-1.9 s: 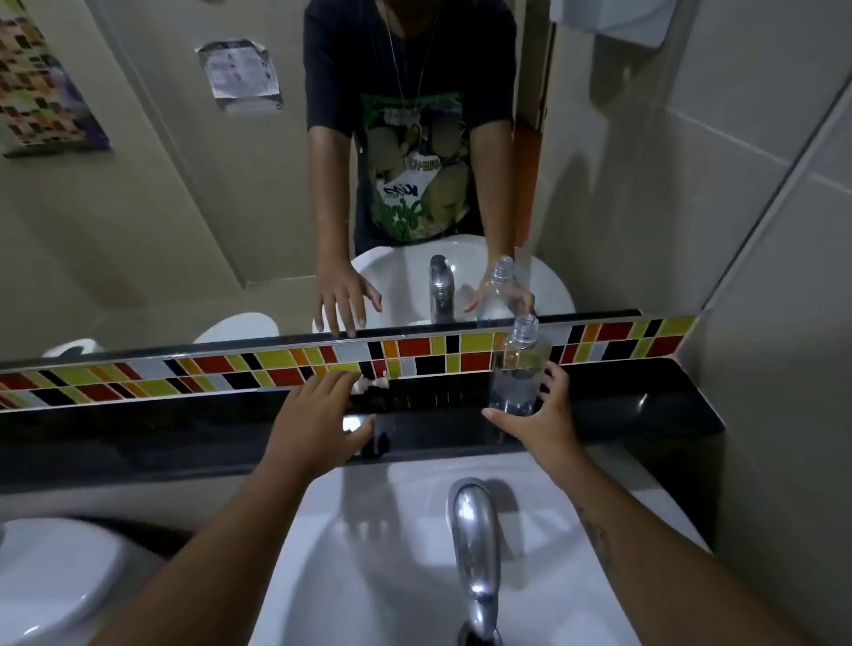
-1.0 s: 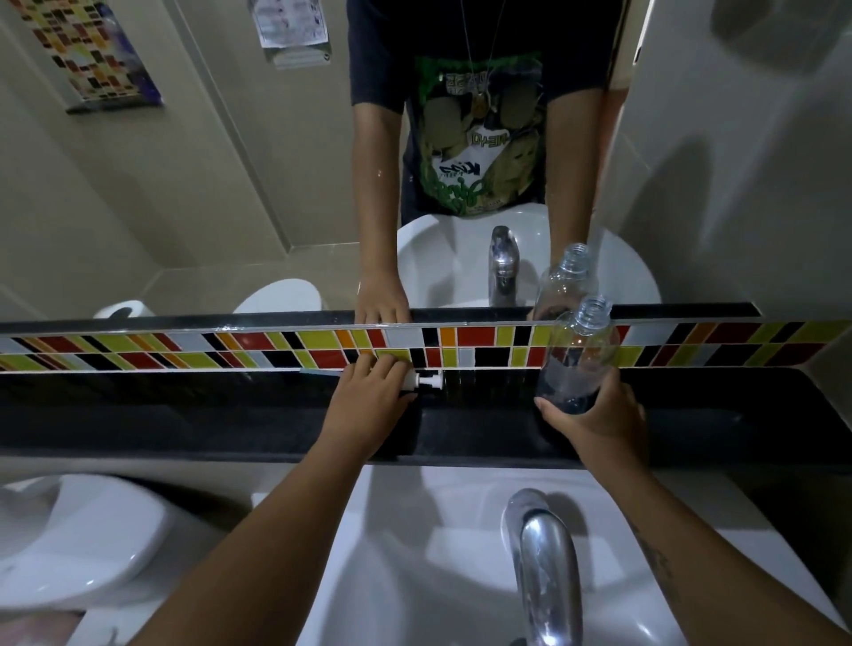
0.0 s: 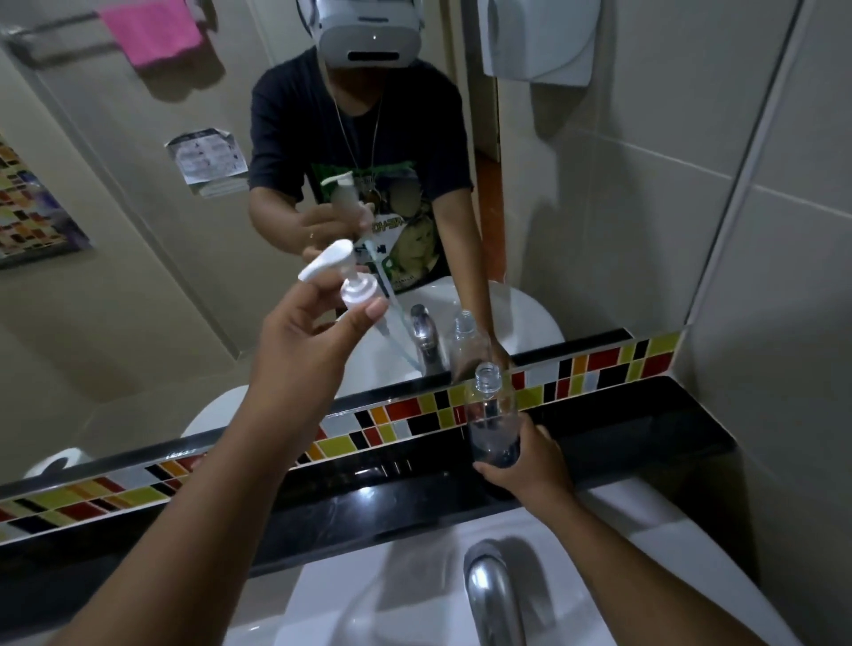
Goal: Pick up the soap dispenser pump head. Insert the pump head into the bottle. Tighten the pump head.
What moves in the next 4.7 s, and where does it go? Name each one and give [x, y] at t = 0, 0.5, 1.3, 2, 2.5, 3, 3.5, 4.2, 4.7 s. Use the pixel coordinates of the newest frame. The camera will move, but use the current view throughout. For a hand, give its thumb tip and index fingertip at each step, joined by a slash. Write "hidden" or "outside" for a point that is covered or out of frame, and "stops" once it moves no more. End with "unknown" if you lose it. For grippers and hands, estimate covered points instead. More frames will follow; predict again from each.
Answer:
white pump head with tube: [353, 281] [354, 274] [421, 296] [480, 341] [486, 361] [485, 363] [488, 364] [482, 359] [484, 358]
left hand: [385, 305]/[373, 281] [377, 289]/[372, 266] [436, 314]/[434, 295] [489, 356]/[483, 329] [494, 377]/[492, 358] [502, 390]/[471, 342] [514, 454]/[476, 387] [519, 459]/[492, 416] [519, 460]/[491, 415]
right hand: [474, 467]/[506, 426] [476, 467]/[507, 424] [474, 467]/[506, 426] [475, 465]/[505, 424] [474, 465]/[505, 420] [474, 465]/[505, 421] [530, 434]/[545, 379] [476, 372]/[482, 345] [474, 373]/[484, 351]

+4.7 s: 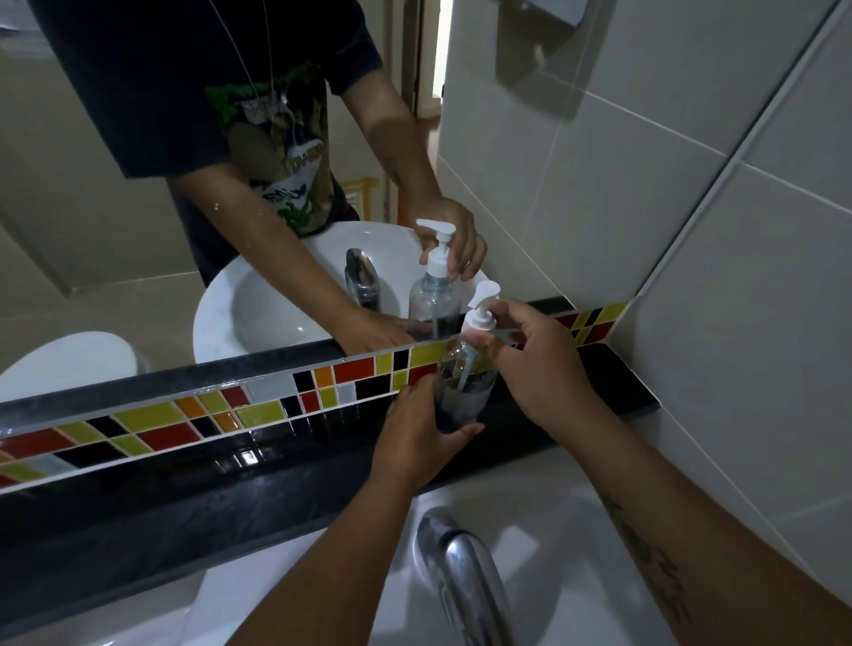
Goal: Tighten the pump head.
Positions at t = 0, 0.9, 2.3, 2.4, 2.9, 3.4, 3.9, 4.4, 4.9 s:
right hand: [467, 331]/[474, 306] [469, 330]/[479, 303] [482, 329]/[482, 301] [474, 329]/[491, 308] [471, 330]/[475, 302] [467, 331]/[481, 287] [452, 334]/[486, 310] [474, 333]/[482, 309] [471, 337]/[472, 294]

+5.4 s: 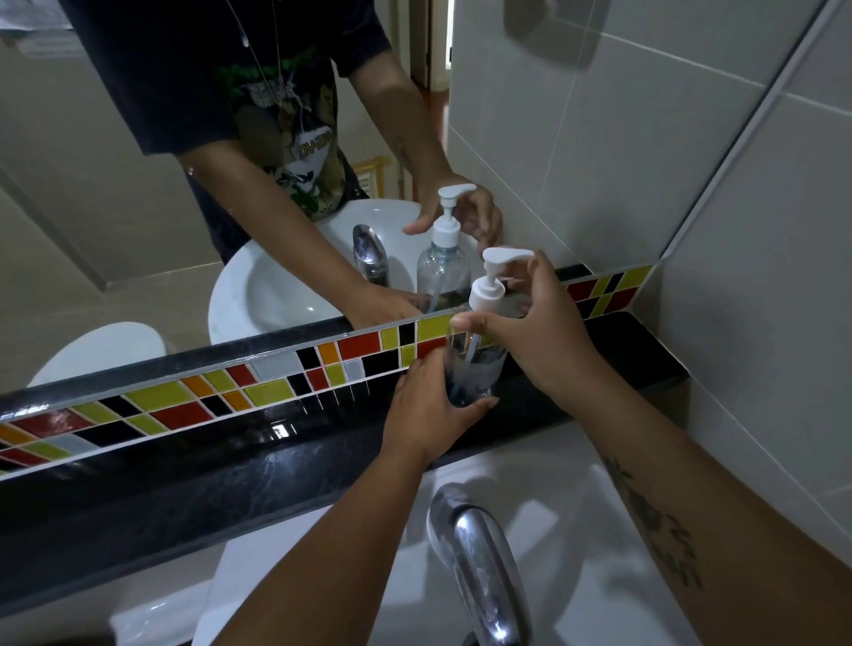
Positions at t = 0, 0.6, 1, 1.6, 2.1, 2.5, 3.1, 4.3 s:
clear plastic soap bottle: [475, 354] [475, 355] [475, 354] [477, 353] [475, 353] [475, 352] [473, 355] [407, 364]
white pump head with tube: [489, 286] [489, 290] [488, 288] [489, 287] [490, 286] [490, 285] [489, 287] [400, 306]
left hand: [497, 399]/[462, 361] [497, 398]/[463, 355] [498, 398]/[463, 363] [499, 399]/[463, 358] [499, 398]/[464, 362] [498, 398]/[464, 366] [496, 400]/[465, 367] [438, 409]/[394, 384]
right hand: [452, 317]/[488, 256] [455, 306]/[493, 280] [476, 303]/[478, 263] [476, 302]/[471, 270] [463, 302]/[483, 280] [473, 299]/[476, 272] [470, 299]/[479, 280] [391, 285]/[393, 262]

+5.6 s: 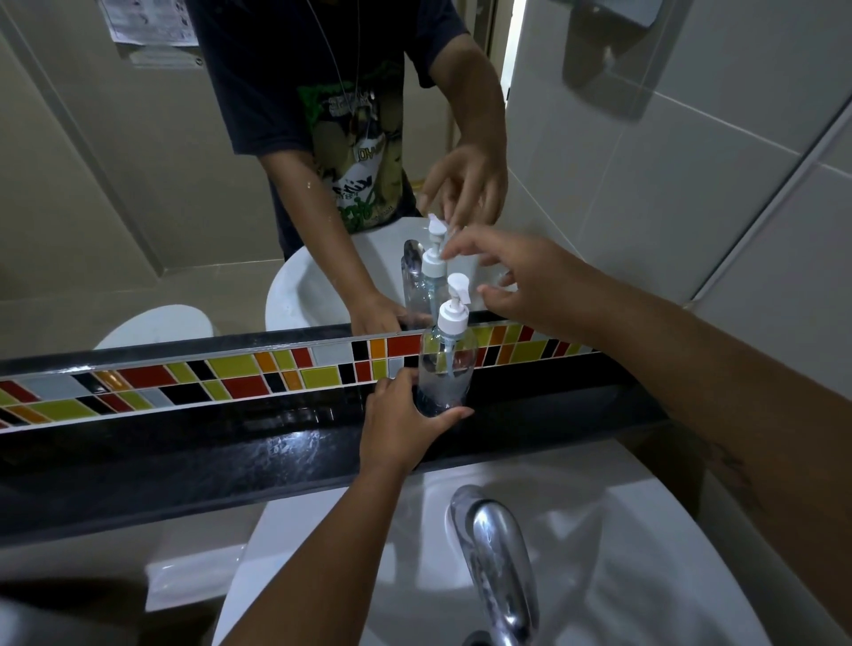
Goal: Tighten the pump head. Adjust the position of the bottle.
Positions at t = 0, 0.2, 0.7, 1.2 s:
white pump head with tube: [454, 310] [456, 309] [451, 307] [430, 307]
left hand: [469, 410]/[427, 383] [474, 417]/[422, 372] [448, 418]/[421, 379] [446, 412]/[423, 380]
right hand: [473, 289]/[442, 261] [498, 292]/[487, 252] [458, 417]/[460, 371] [448, 410]/[453, 373]

